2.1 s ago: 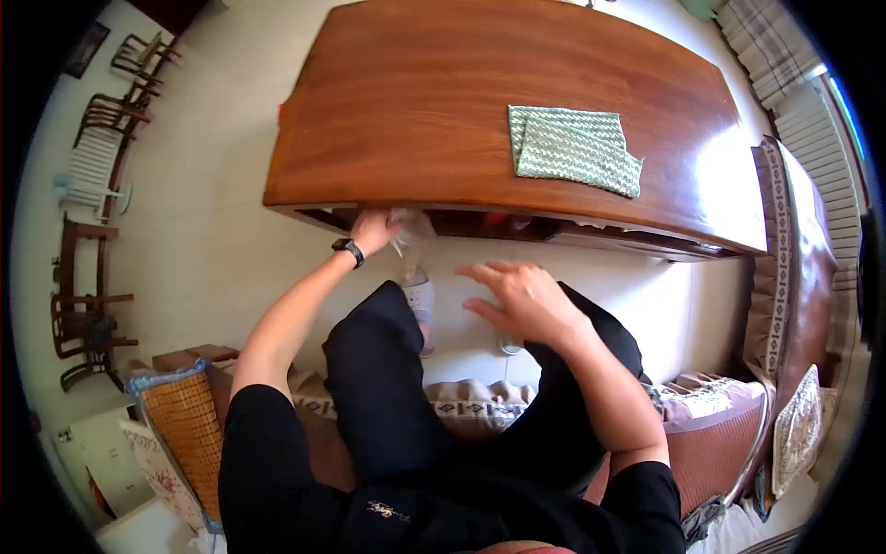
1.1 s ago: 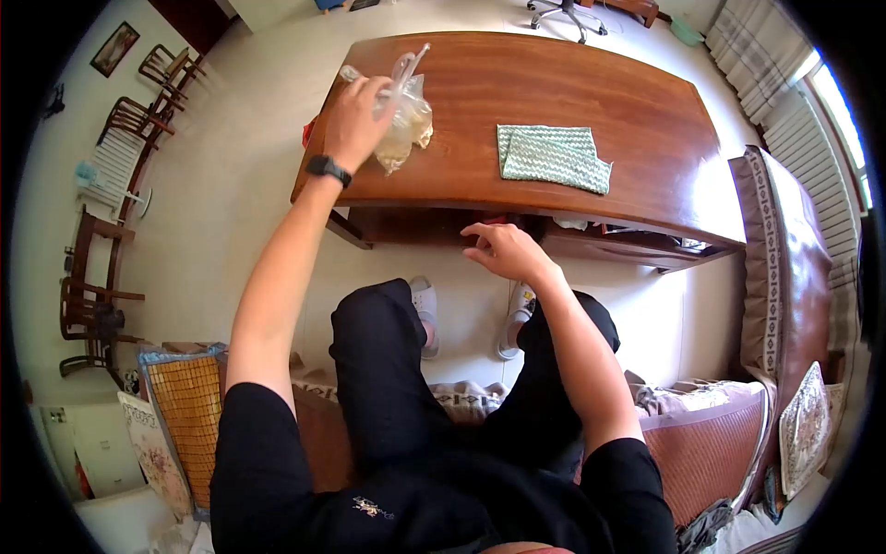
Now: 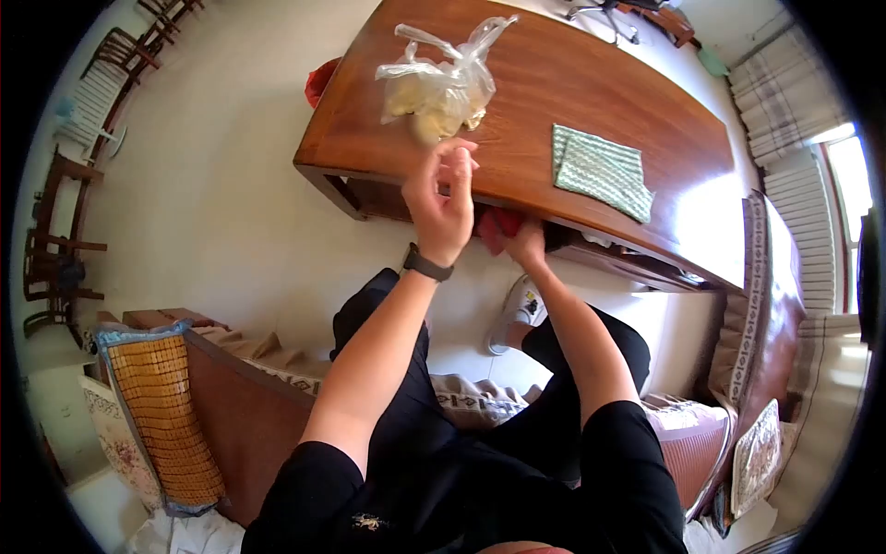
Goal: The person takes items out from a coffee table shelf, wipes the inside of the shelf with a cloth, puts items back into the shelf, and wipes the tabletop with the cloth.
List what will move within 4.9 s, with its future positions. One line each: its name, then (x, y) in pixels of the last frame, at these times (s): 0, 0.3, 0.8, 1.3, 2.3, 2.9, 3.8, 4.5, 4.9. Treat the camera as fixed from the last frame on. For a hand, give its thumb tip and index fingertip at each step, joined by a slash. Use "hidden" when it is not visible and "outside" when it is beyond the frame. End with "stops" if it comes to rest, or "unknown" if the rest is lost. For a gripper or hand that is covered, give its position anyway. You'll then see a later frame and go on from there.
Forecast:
red tin box: (498, 227) (509, 280) (558, 64) (550, 61) stops
left hand: (462, 153)/(472, 148) (428, 178)/(442, 172) (446, 172)/(459, 172) (421, 168)/(443, 165) (469, 364)/(477, 368) (465, 349)/(470, 356) (529, 296)/(523, 274) (531, 197)/(525, 185) (509, 226)/(503, 206)
right hand: (493, 228)/(519, 213) (526, 292)/(535, 236) (561, 58)/(598, 40) (563, 114)/(591, 75) (509, 369)/(513, 361) (497, 379)/(500, 372) (533, 368)/(537, 355) (550, 286)/(556, 280) (539, 298)/(545, 283)

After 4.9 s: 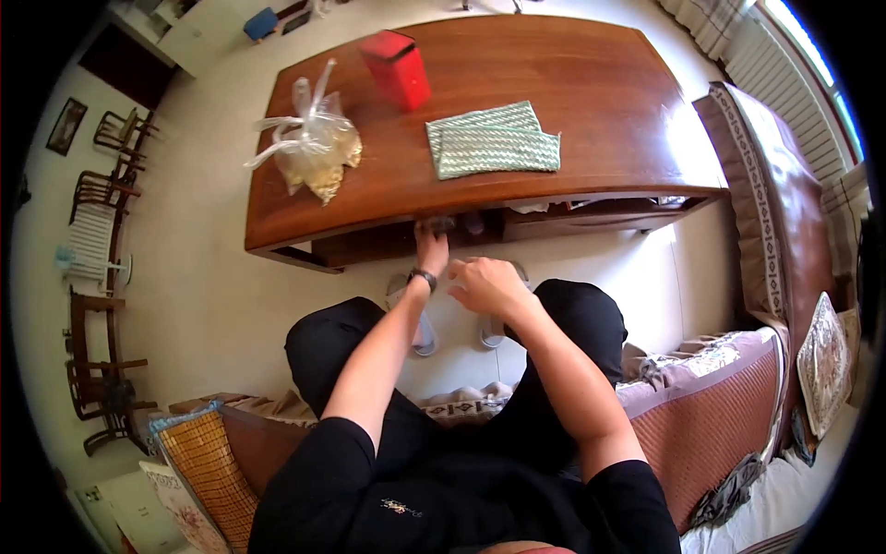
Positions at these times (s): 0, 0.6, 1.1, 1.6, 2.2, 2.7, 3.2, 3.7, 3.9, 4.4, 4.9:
clear plastic packaging box: (439, 224) (425, 140) (481, 69) stops
small purple bottle: (472, 223) (472, 223) (472, 223) (472, 223) (437, 241) (383, 269) (258, 206) stops
left hand: (442, 232)/(432, 216) (412, 179)/(401, 149) (469, 64)/(470, 60) (461, 271)/(458, 269) (488, 230)/(489, 213) (376, 290)/(376, 252) (264, 209)/(245, 190) (237, 288)/(226, 266) (309, 358)/(308, 321) (378, 350)/(376, 334) (455, 261)/(448, 248)
right hand: (455, 291)/(461, 275) (488, 233)/(498, 212) (501, 197)/(507, 183) (575, 214)/(565, 202) (514, 187)/(501, 176) (496, 223)/(484, 213) (460, 226)/(452, 217) (458, 236)/(454, 227) (478, 255)/(469, 247) (465, 333)/(461, 320) (474, 244)/(475, 226)

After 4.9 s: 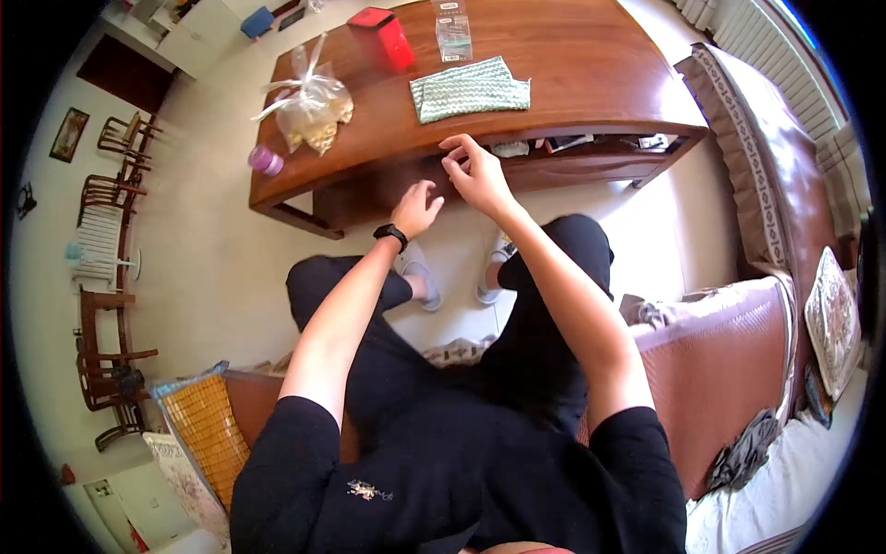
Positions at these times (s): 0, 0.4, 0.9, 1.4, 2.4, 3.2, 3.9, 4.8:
snack bag with white printed top: hidden hidden hidden hidden hidden (421, 221) (339, 61) (342, 59)
left hand: (441, 198)/(434, 188) (458, 174)/(456, 168) (466, 209)/(465, 203) (383, 118)/(378, 110) (414, 170)/(411, 170) (435, 246)/(437, 250) (353, 98)/(345, 91) (287, 288)/(305, 263)
right hand: (447, 162)/(448, 147) (449, 163)/(447, 145) (448, 148)/(448, 135) (464, 137)/(466, 124) (438, 157)/(440, 139) (457, 125)/(455, 120) (466, 111)/(465, 109) (486, 237)/(478, 225)

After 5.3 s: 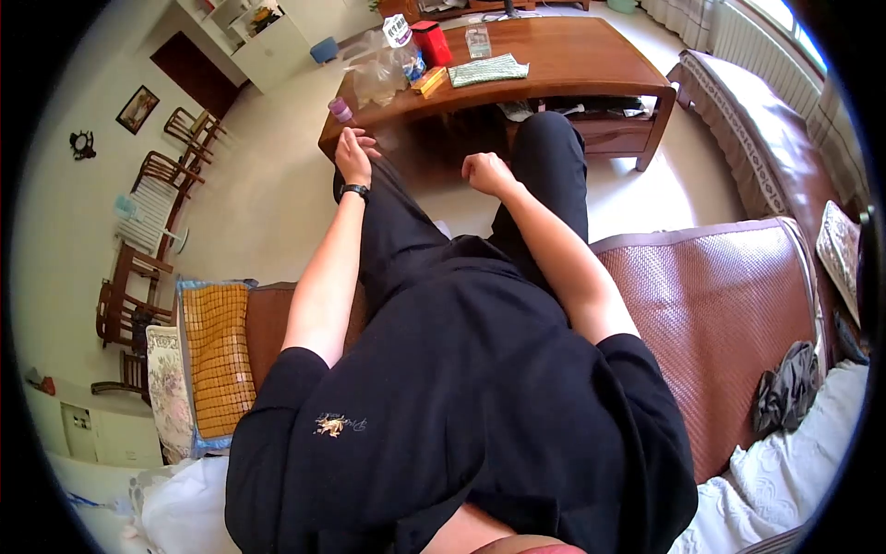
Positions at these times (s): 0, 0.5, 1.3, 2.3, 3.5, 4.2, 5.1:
white plastic jar: (385, 137) (385, 137) hidden hidden (356, 88) (506, 24) (528, 31)
brown crab figurine: hidden hidden hidden hidden (467, 174) (569, 61) (554, 49)
left hand: (346, 127)/(364, 132) (308, 154)/(322, 161) (390, 180)/(388, 175) (377, 189)/(372, 181) (367, 105)/(336, 76) (513, 23)/outside (471, 45)/(460, 26)
right hand: (476, 172)/(466, 174) (462, 156)/(455, 159) (459, 139)/(467, 132) (476, 152)/(483, 146) (457, 160)/(462, 152) (549, 51)/(551, 34) (524, 42)/(529, 24)

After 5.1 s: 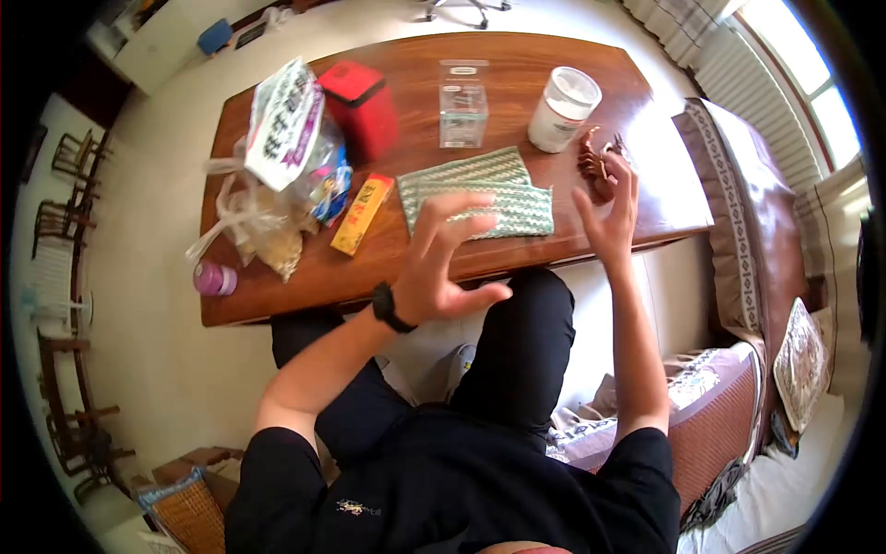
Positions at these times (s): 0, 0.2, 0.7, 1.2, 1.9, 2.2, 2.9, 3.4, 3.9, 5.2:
green and white zigzag cloth: (478, 191) (478, 191) (478, 191) (471, 204) (446, 327) (412, 350) (400, 339) (411, 341) (428, 333) (538, 270)
left hand: (510, 290)/(489, 212) (419, 311)/(407, 285) (311, 310)/(324, 298) (321, 311)/(340, 306) (428, 366)/(414, 311) (400, 361)/(400, 342) (368, 340)/(393, 318) (373, 335)/(404, 326) (399, 335)/(419, 317) (546, 254)/(550, 252)
right hand: (580, 189)/(606, 156) (501, 250)/(512, 222) (488, 254)/(492, 228) (472, 248)/(471, 232) (427, 339)/(429, 319) (407, 357)/(404, 340) (420, 334)/(417, 315) (431, 325)/(423, 310) (484, 319)/(479, 300) (548, 460)/(564, 448)

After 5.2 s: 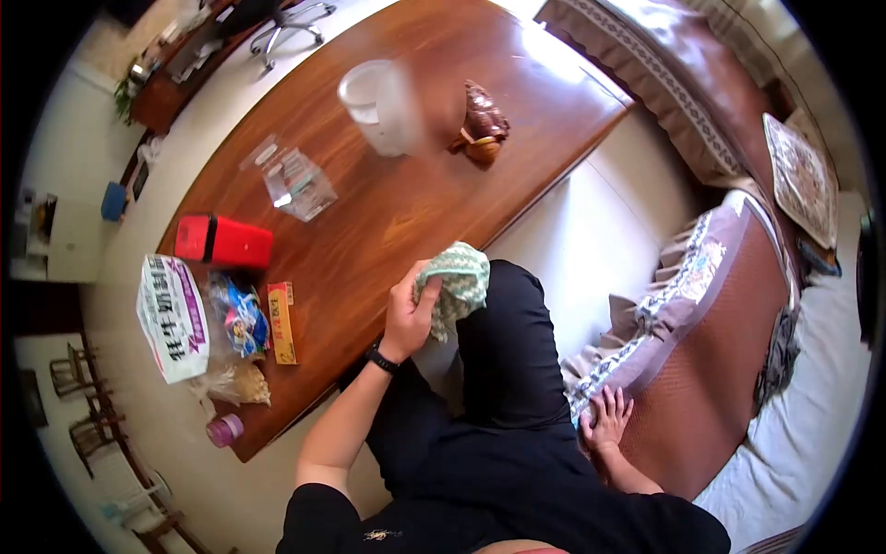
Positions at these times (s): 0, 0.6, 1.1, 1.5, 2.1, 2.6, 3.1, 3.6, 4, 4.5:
green and white zigzag cloth: (453, 284) (485, 292) (481, 311) (449, 396) (337, 372) (343, 342) (334, 294) (315, 355) (393, 299) (399, 294)
left hand: (439, 279)/(445, 269) (457, 307)/(473, 293) (467, 309)/(474, 296) (433, 389)/(444, 385) (292, 374)/(296, 367) (353, 347)/(341, 328) (354, 281)/(333, 265) (329, 351)/(315, 333) (405, 308)/(399, 284) (415, 299)/(405, 275)
right hand: (585, 416)/(595, 399) (584, 413)/(594, 396) (592, 406)/(600, 392) (453, 404)/(456, 382) (397, 401)/(401, 390) (471, 417)/(464, 404) (463, 422)/(468, 412) (469, 418)/(477, 408) (467, 418)/(475, 407) (453, 429)/(454, 410)

